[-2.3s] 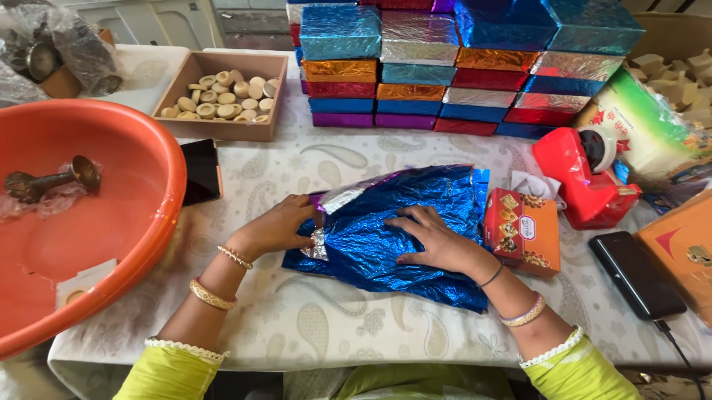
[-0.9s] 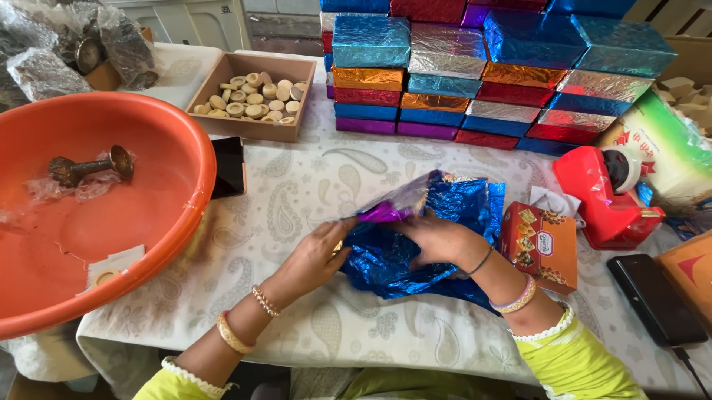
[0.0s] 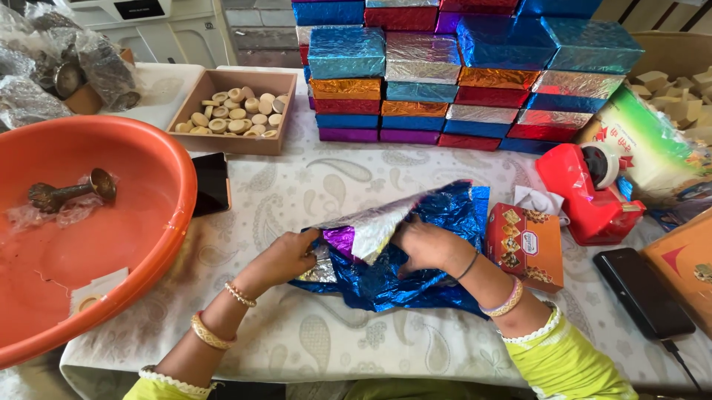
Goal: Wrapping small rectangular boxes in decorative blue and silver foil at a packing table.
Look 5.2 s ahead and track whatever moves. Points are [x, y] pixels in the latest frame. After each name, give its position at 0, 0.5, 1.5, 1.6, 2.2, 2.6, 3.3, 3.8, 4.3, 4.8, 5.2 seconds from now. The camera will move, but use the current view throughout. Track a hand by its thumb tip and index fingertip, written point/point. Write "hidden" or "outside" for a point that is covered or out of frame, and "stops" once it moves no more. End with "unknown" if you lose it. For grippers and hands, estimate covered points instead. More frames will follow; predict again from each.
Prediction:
stack of blue, purple and silver foil sheets: [395, 250] [399, 238] [401, 248] [401, 247] [405, 247] [402, 239] [396, 232] [397, 237] [396, 237] [396, 235] [396, 230]
left hand: [313, 256]/[315, 243] [411, 313]/[413, 271] [356, 208]/[356, 196] [359, 207]/[357, 190] [358, 187]/[354, 182] [352, 185]/[345, 176] [332, 261]/[349, 191] [332, 263]/[350, 190] [337, 256]/[354, 197] [336, 263]/[356, 196] [331, 263]/[354, 201]
right hand: [404, 277]/[384, 235] [401, 262]/[390, 243] [407, 280]/[382, 232] [405, 274]/[384, 232] [419, 234]/[414, 201] [402, 304]/[374, 268] [393, 270]/[392, 257] [419, 201]/[415, 203] [390, 248]/[386, 239] [407, 216]/[402, 213] [461, 179]/[458, 182]

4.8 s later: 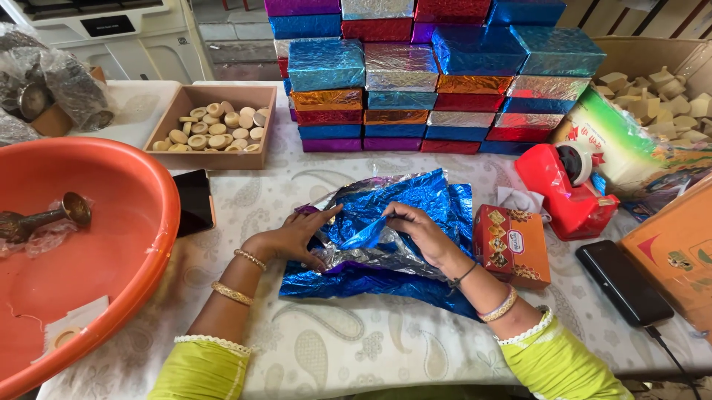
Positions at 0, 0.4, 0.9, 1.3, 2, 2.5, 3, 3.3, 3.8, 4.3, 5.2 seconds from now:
stack of blue, purple and silver foil sheets: [380, 242] [381, 237] [385, 243] [383, 248] [384, 254] [410, 258] [387, 253] [388, 254] [382, 254] [391, 261] [395, 263]
left hand: [322, 274]/[339, 206] [317, 275]/[337, 210] [328, 212]/[332, 193] [326, 212]/[323, 197] [319, 212]/[328, 197] [411, 290]/[415, 267] [355, 253]/[337, 256] [384, 228]/[375, 215] [375, 234]/[372, 206] [380, 238]/[377, 205] [382, 246]/[384, 214]
right hand: [391, 222]/[385, 220] [441, 183]/[439, 186] [362, 255]/[354, 240] [386, 253]/[373, 256] [392, 287]/[372, 254] [396, 280]/[375, 244] [394, 290]/[366, 262] [393, 291]/[365, 263] [392, 290]/[367, 263] [428, 207]/[441, 185] [434, 230]/[446, 198]

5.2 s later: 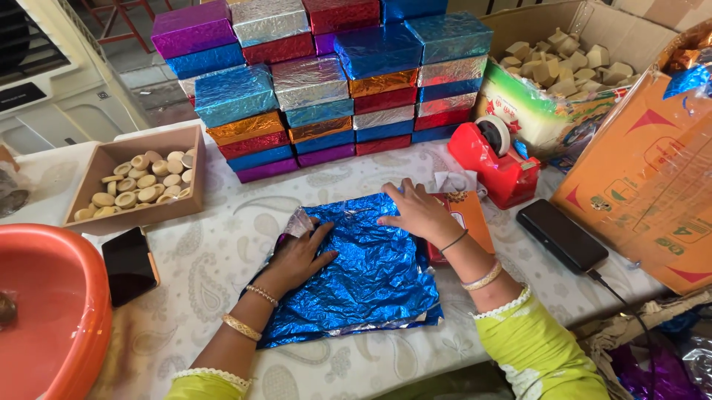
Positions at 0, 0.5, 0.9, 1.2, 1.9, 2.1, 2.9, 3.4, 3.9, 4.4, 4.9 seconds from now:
stack of blue, purple and silver foil sheets: [350, 269] [348, 271] [349, 270] [350, 262] [337, 260] [339, 257] [348, 253] [343, 254] [333, 268] [342, 266] [331, 274]
left hand: [334, 255]/[330, 224] [335, 255]/[335, 227] [334, 254]/[333, 225] [334, 252]/[331, 223] [341, 245]/[334, 221] [345, 246]/[333, 225] [352, 252]/[329, 217] [331, 227]/[332, 220] [311, 223]/[321, 219] [321, 226]/[325, 220] [314, 225]/[322, 215]
right hand: [381, 227]/[385, 194] [381, 228]/[379, 185] [391, 237]/[380, 182] [388, 212]/[382, 173] [330, 187]/[331, 156] [339, 187]/[335, 172] [379, 284]/[396, 243] [383, 248]/[369, 229] [376, 301]/[359, 289] [335, 255]/[333, 212] [319, 293]/[307, 255]

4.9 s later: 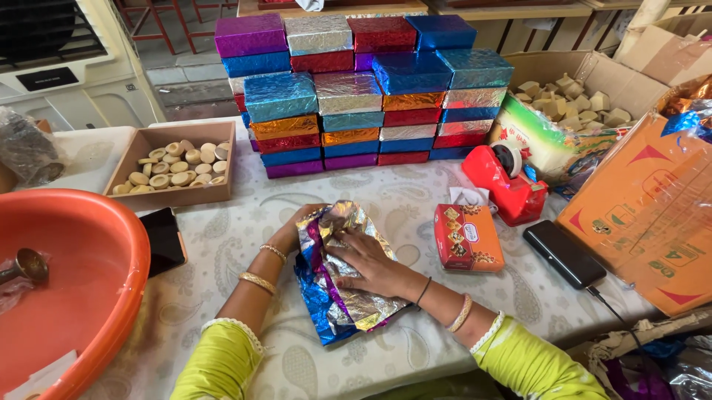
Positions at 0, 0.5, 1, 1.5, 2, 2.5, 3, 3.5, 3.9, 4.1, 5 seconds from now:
stack of blue, purple and silver foil sheets: [347, 270] [349, 280] [347, 281] [343, 287] [371, 307] [375, 319] [380, 315] [380, 315] [378, 315] stops
left hand: [333, 223]/[341, 214] [367, 228]/[370, 213] [356, 245]/[361, 228] [335, 245]/[318, 209] [346, 259]/[334, 233] [355, 265]/[354, 248] [359, 261]/[357, 247] [357, 261]/[359, 244] stops
right hand: [337, 285]/[328, 249] [333, 291]/[326, 255] [334, 305]/[330, 273] [371, 300]/[367, 267] [402, 320]/[386, 302] outside outside outside outside outside outside

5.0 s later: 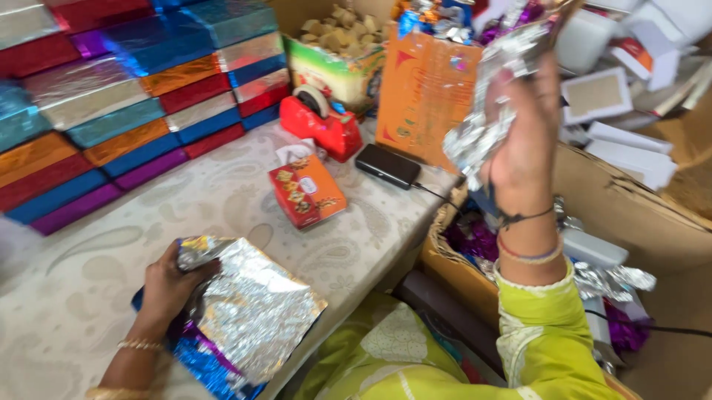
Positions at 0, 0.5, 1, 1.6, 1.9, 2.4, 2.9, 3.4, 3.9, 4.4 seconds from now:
stack of blue, purple and silver foil sheets: [243, 313] [202, 329] [208, 327] stops
blue foil sheet with silver back: [495, 111] [249, 215] [261, 227] [249, 231] [249, 234] [249, 238] [250, 229] [252, 226] [251, 222] [239, 231]
left hand: [215, 266]/[199, 250] [199, 266]/[163, 233] [153, 256]/[128, 231] [198, 298]/[192, 279] [189, 283]/[181, 285] [176, 277]/[167, 283] [149, 281]/[145, 283] [286, 299]/[280, 292] [225, 239]/[218, 202] [234, 257]/[200, 202]
right hand: [512, 78]/[530, 42] [187, 227]/[181, 205] [204, 276]/[179, 247] [217, 240]/[207, 227] [232, 287]/[234, 270] [247, 273]/[244, 263] [250, 270]/[252, 264] [273, 279]/[256, 270] [253, 307]/[234, 288] [232, 192]/[224, 164]

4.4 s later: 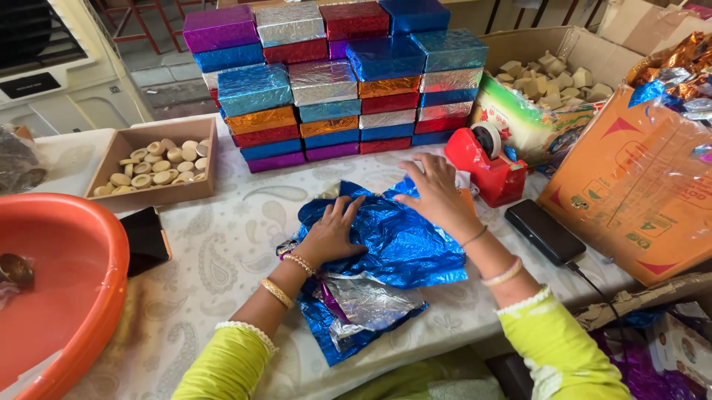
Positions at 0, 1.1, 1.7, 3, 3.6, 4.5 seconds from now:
blue foil sheet with silver back: [392, 236] [391, 248] [389, 251] stops
left hand: [365, 252]/[362, 194] [348, 210]/[339, 192] [338, 207]/[339, 202] [332, 198]/[328, 195] [368, 206]/[368, 182] [365, 200]/[362, 200]
right hand: [394, 199]/[399, 173] [425, 194]/[422, 181] [388, 199]/[394, 195] [394, 191]/[399, 188] [384, 194]/[386, 188] [377, 194]/[375, 181]

